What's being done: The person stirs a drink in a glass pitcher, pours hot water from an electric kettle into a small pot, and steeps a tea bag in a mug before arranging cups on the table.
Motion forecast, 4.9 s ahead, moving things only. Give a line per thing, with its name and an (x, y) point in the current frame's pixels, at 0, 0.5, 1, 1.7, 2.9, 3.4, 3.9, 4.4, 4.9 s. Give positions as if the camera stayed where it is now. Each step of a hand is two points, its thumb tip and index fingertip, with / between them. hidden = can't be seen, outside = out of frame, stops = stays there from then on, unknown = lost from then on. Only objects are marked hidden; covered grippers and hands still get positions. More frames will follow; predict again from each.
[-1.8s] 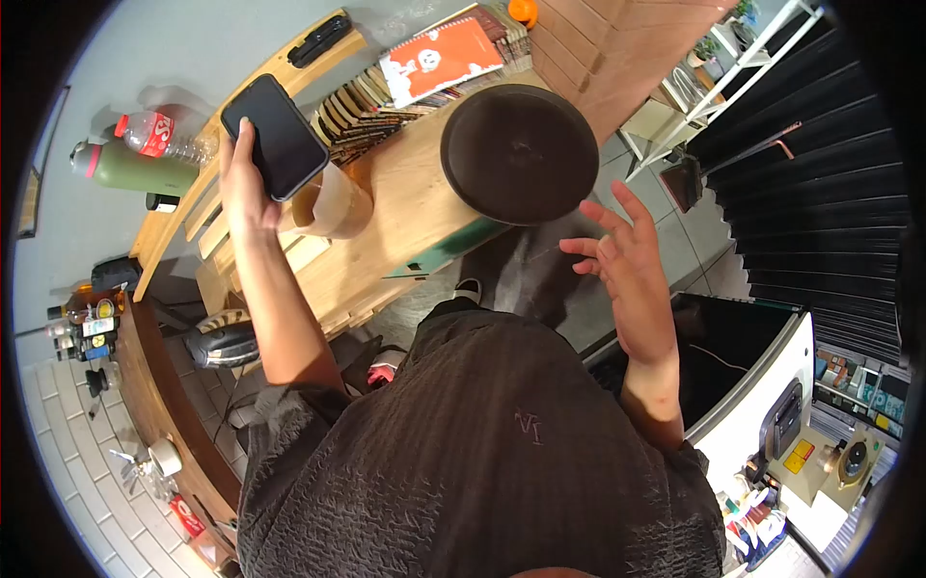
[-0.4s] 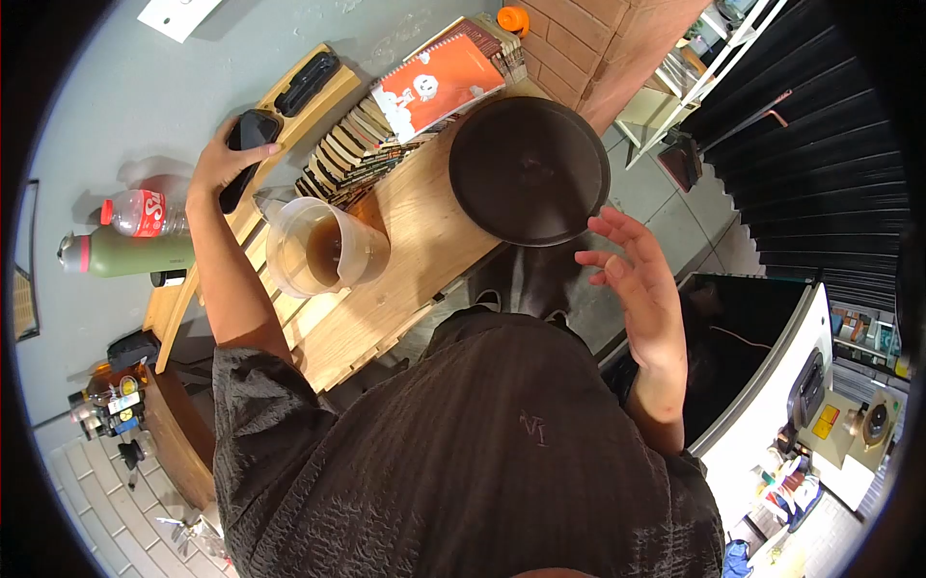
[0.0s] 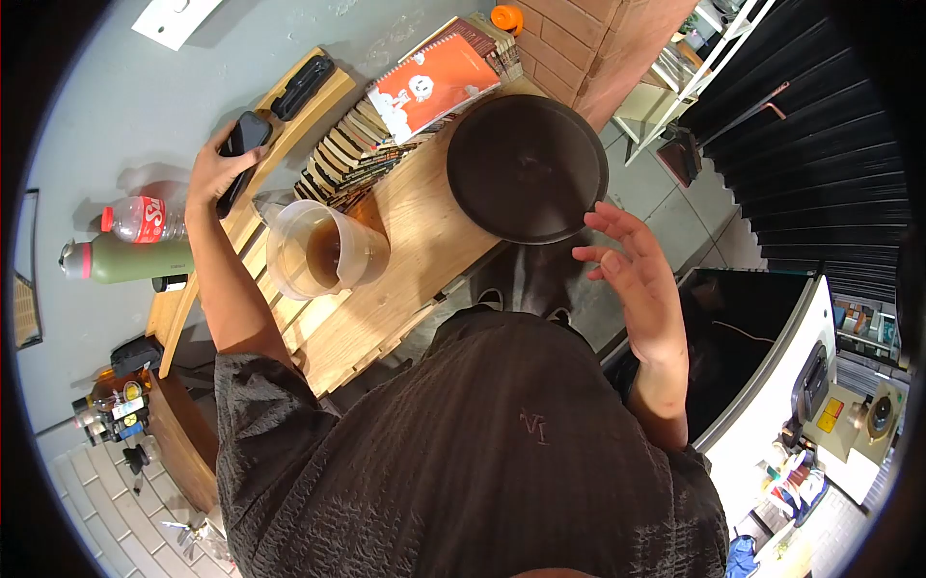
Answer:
black smartphone: (242, 159) (246, 155) (251, 156) (254, 155) (257, 144) (309, 155) (309, 155) hidden hidden
left hand: (262, 148)/(236, 120) (270, 150)/(250, 114) (271, 148)/(253, 120) (270, 151)/(258, 139) (265, 146)/(252, 122) (555, 155)/(553, 140) (795, 351)/(805, 344) (802, 385)/(805, 382) (731, 471)/(735, 470)
right hand: (603, 254)/(600, 206) (610, 260)/(608, 214) (610, 264)/(608, 220) (657, 273)/(646, 232) (633, 284)/(638, 240) (756, 354)/(769, 334) (778, 433)/(792, 425) (753, 458)/(757, 459) (656, 514)/(658, 523)

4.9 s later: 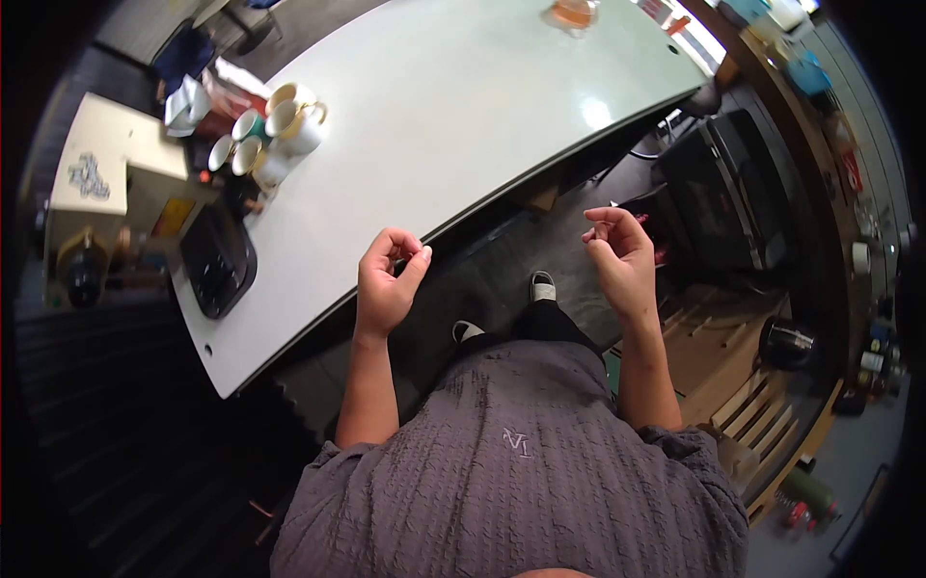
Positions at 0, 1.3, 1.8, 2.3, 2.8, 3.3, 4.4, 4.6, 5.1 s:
glass pitcher of orange drink: (573, 12) (570, 7) (577, 15) (577, 34) (569, 51) (566, 57) stops
small metal teaspoon: hidden (576, 8) (585, 13) (585, 34) (576, 50) (572, 57) (575, 44) (579, 40) (570, 37)
left hand: (425, 246)/(417, 246) (509, 65)/(502, 65) (494, 66)/(487, 67) (505, 65)/(498, 65) (510, 65)/(503, 65) unknown
right hand: (593, 236)/(586, 212) (573, 5)/(579, 20) (583, 14)/(604, 32) (588, 36)/(615, 51) (584, 53)/(605, 69) (581, 64)/(600, 76) (580, 26)/(577, 23) stops

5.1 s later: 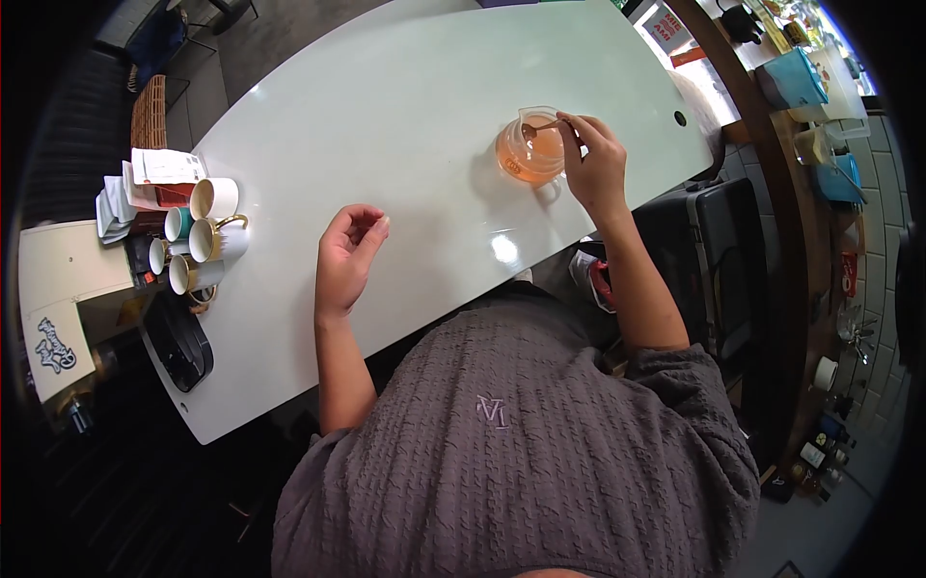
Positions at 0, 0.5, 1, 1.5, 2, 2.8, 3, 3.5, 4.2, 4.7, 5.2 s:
small metal teaspoon: (541, 129) (546, 129) (547, 154) stops
blue-lidded container with dark contents: (791, 79) (791, 79) (791, 79) (791, 79) (791, 79) (795, 72) (766, 36) outside (420, 46) (419, 44) (431, 47)
clear cup of beige powder: (812, 146) (812, 146) (812, 146) (812, 146) (815, 147) (819, 138) (802, 112) (625, 39) (527, 29) (522, 29) (533, 31)
large metal spoon: (841, 171) (841, 171) (841, 171) (841, 171) (842, 177) (849, 169) (839, 143) (678, 45) (574, 17) (568, 16) (577, 17)
left hand: (384, 218)/(382, 213) (407, 211)/(403, 206) (449, 184)/(444, 180) (682, 100)/(676, 91) (794, 87)/(786, 61) (807, 87)/(800, 37) (779, 51)/outside (542, 21)/outside (443, 61)/(387, 29) (439, 59)/(380, 28) outside
right hand: (564, 121)/(562, 109) (576, 118)/(578, 104) (612, 129)/(618, 118) (795, 162)/(805, 168) (810, 138)/(829, 159) (809, 127)/(828, 139) (789, 106)/(807, 107) (606, 56)/(629, 27) (510, 48)/(532, 13) (514, 53)/(544, 8) (778, 87)/(779, 85)

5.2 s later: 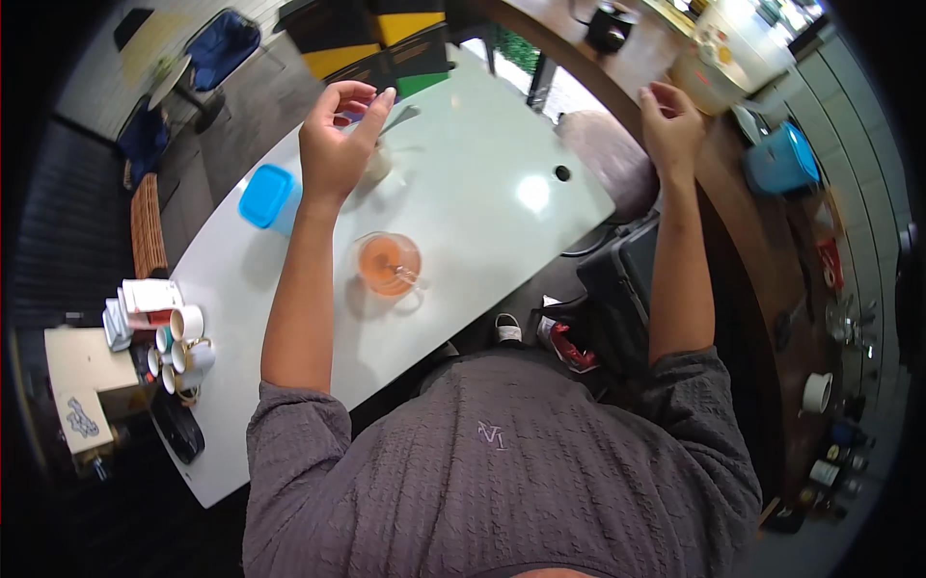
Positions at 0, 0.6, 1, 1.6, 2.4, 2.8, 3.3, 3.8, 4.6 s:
blue-lidded container with pale contents: (781, 160) (778, 160) (720, 134) (463, 147) stops
large floral plastic pitcher: (731, 61) (731, 61) (731, 61) (731, 61) (731, 61) (716, 78) (736, 96) (792, 191) (818, 253)
left hand: (388, 93)/(373, 93) (654, 109)/(641, 99) (536, 75)/(524, 70) (295, 182)/(284, 169) (446, 106)/(439, 93) (610, 71)/(599, 62) (671, 62)/(662, 53) (775, 155)/(767, 105) (818, 203)/(811, 176)
right hand: (644, 89)/(652, 84) (774, 152)/(815, 162) (716, 146)/(767, 128) (455, 168)/(486, 114) (713, 107)/(731, 108) (785, 71)/(784, 79) (811, 96)/(799, 98) (867, 232)/(849, 231) (877, 304)/(880, 311)

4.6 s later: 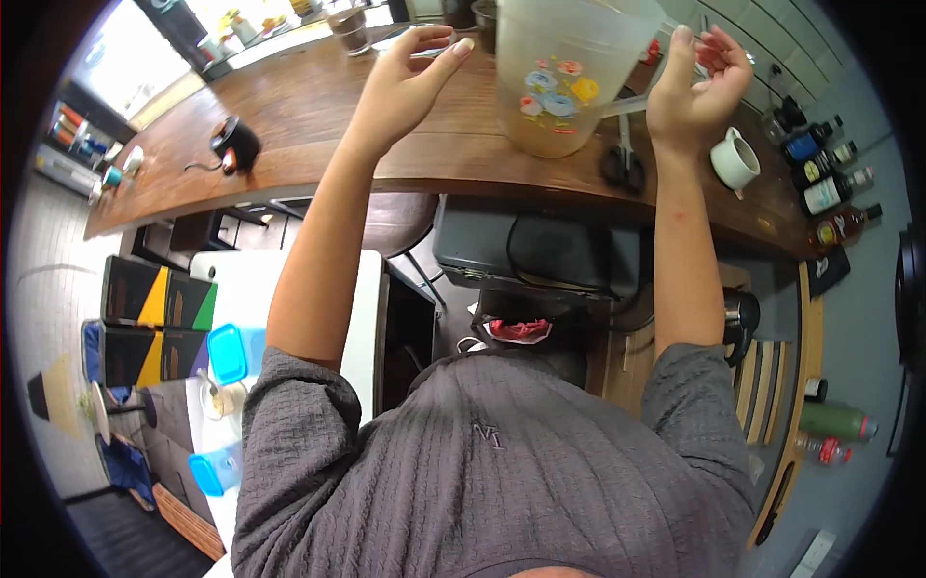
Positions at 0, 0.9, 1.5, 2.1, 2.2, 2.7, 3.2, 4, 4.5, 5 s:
small black gooseneck pot: (234, 144) (230, 141) (236, 159) (320, 321) stops
left hand: (465, 48)/(447, 29) (176, 408)/(170, 398) (191, 418)/(186, 406) (226, 434)/(219, 419) (230, 439)/(224, 423) (240, 430)/(234, 413) (274, 426)/(266, 412) (545, 469)/(550, 451) (704, 479)/(708, 466) (724, 480)/(726, 468)
right hand: (672, 27)/(688, 26) (221, 144)/(225, 167) (245, 157)/(256, 176) (347, 324)/(359, 339) (346, 330)/(358, 344) (338, 333)/(351, 347) (347, 328)/(355, 318) (671, 473)/(672, 462) (751, 493)/(752, 490) (744, 485)/(749, 472)

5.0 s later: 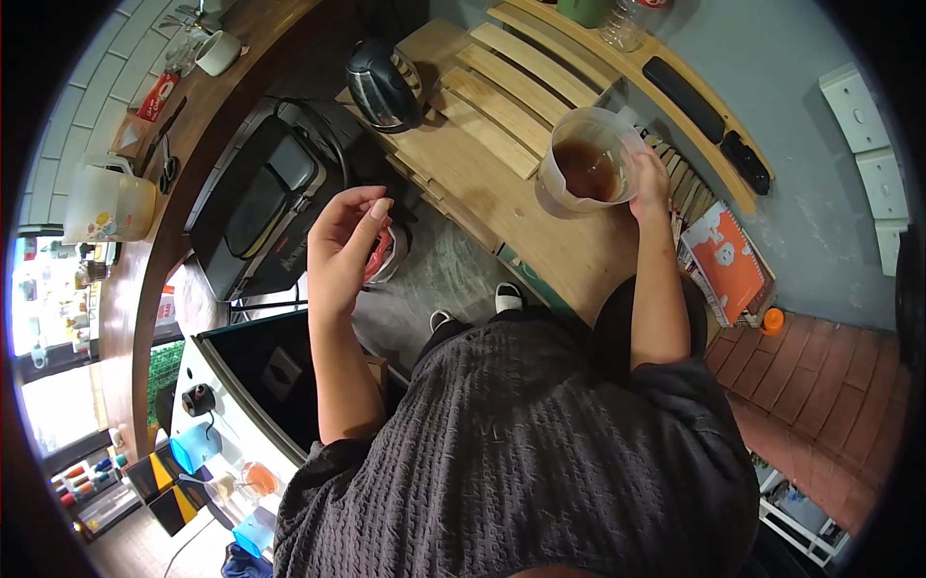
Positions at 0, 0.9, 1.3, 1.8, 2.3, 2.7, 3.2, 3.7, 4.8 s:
translucent plastic jug of tea: (587, 163) (574, 168) (581, 184) (620, 210) (623, 213) (620, 212) (612, 200) (579, 205) (579, 205)
right hand: (636, 150)/(630, 132) (623, 161)/(625, 142) (632, 194)/(636, 173) (643, 240)/(671, 249) (693, 243)/(693, 245) (684, 233)/(670, 235) (675, 228)/(658, 233) (626, 196)/(637, 201) (383, 78)/(371, 47)

